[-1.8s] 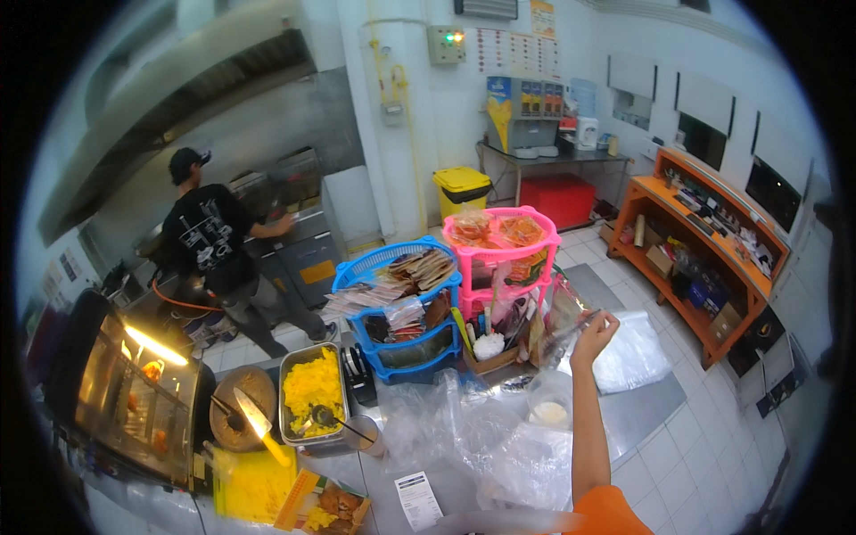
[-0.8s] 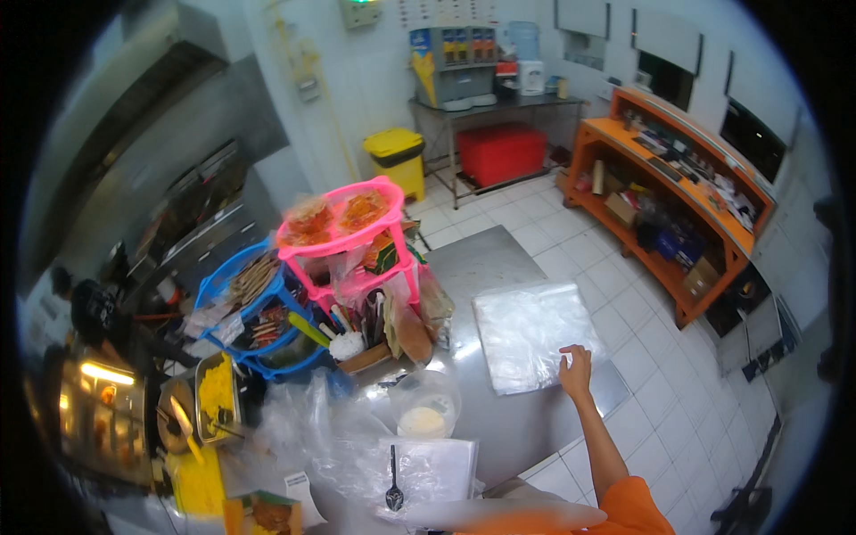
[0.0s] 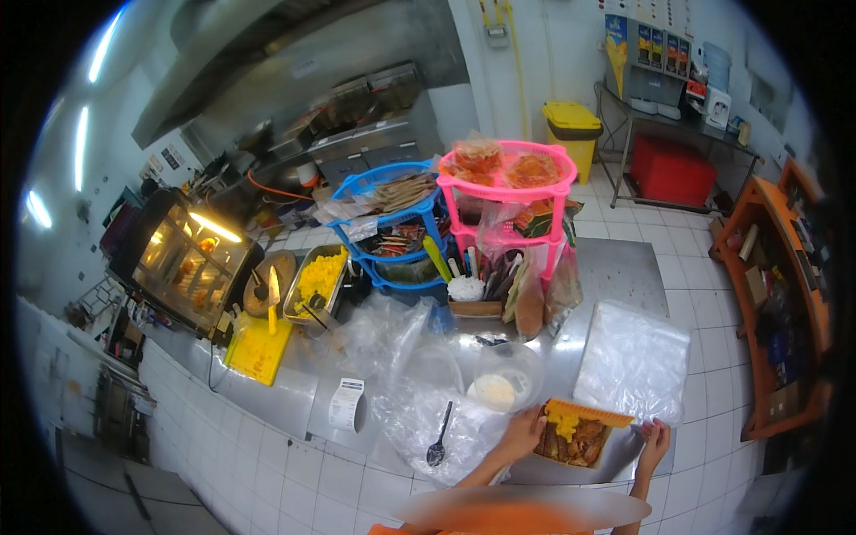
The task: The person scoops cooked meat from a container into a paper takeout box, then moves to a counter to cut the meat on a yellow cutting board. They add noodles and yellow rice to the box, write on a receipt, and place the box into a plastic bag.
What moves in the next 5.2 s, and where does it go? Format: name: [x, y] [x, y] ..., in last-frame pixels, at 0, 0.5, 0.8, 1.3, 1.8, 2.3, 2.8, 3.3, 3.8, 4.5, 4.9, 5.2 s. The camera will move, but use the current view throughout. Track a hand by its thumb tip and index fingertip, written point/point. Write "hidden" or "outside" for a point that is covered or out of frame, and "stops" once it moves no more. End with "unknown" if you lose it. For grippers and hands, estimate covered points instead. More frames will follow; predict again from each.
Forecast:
clear plastic bag: hidden [424, 418] [411, 405] [366, 357] [358, 370] [379, 376] [609, 296] [608, 348] [628, 357] [622, 366] [618, 354] [631, 349]
left hand: [539, 415]/[539, 404] [397, 402]/[387, 392] [373, 395]/[368, 393] [308, 334]/[301, 342] [299, 363]/[290, 361] [302, 373]/[300, 364] [368, 396]/[362, 382] [417, 375]/[416, 357] [400, 359]/[397, 344] [415, 444]/[399, 433] [409, 461]/[391, 454] [400, 460]/[384, 453]
right hand: [658, 425]/[654, 420] [607, 422]/[619, 415] [447, 398]/[451, 382] [449, 390]/[456, 369] [417, 368]/[415, 370] [470, 354]/[447, 373] [672, 332]/[662, 318] [582, 356]/[606, 341] [635, 383]/[648, 379] [623, 415]/[630, 408] [629, 402]/[632, 401] [655, 370]/[656, 371]

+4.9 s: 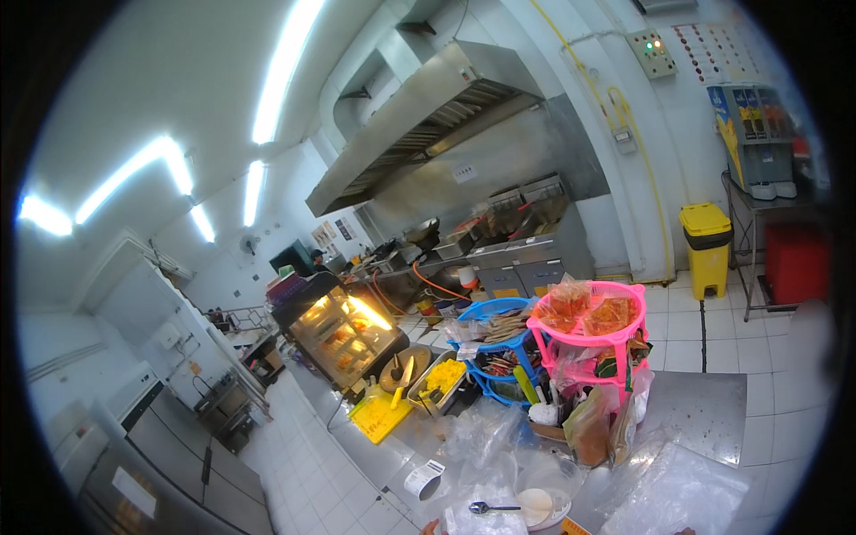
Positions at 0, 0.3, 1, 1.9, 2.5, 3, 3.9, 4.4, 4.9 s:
clear plastic bag: [675, 495] [676, 493] [684, 503] [612, 470] outside outside outside [638, 492] [731, 436]
left hand: [446, 533]/[435, 522] [441, 529]/[432, 520] outside/[624, 533] [527, 512]/[538, 496] outside/[328, 525] outside outside [527, 488]/[526, 467] [645, 454]/[650, 447]
right hand: outside [692, 518]/[694, 520] [755, 477]/[746, 477] [744, 451]/[727, 465] [520, 534]/outside outside outside [741, 469]/[748, 455] [755, 513]/[762, 511]

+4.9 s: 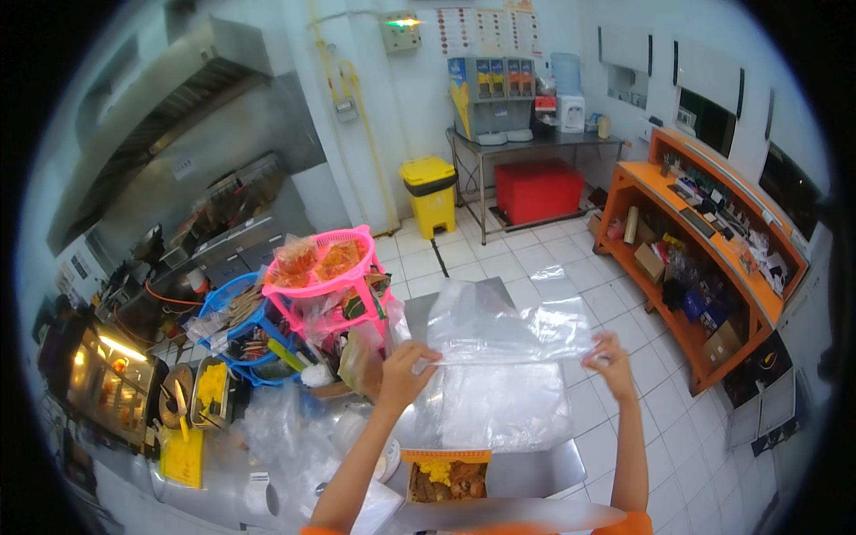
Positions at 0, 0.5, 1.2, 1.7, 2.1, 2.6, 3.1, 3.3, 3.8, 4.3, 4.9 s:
clear plastic bag: [511, 324] [489, 382] stops
clear plastic bag: hidden hidden [319, 512] [319, 512] [318, 511] [305, 510] [151, 498] [146, 495] [229, 485] [293, 493] [294, 463]
black plastic spoon: [329, 488] [329, 488] [334, 484] [377, 463] [376, 481] [368, 477] [329, 473] [314, 474] stops
left hand: [434, 365]/[435, 357] [336, 444]/[335, 424] [301, 463]/[298, 454] [319, 479]/[314, 470] [335, 488]/[339, 485] [331, 482]/[334, 482] [210, 475]/[218, 480] [221, 483]/[229, 486] [225, 467]/[214, 459] [257, 487]/[250, 472] [235, 450]/[238, 427]
right hand: [584, 364]/[591, 359] [542, 407]/[546, 403] [360, 492]/[361, 482] [380, 481]/[388, 475] [377, 494]/[388, 488] [362, 499]/[372, 478] [335, 494]/[345, 465] [320, 481]/[326, 467] [338, 491]/[343, 492] [409, 460]/[422, 455] [498, 494]/[511, 481]

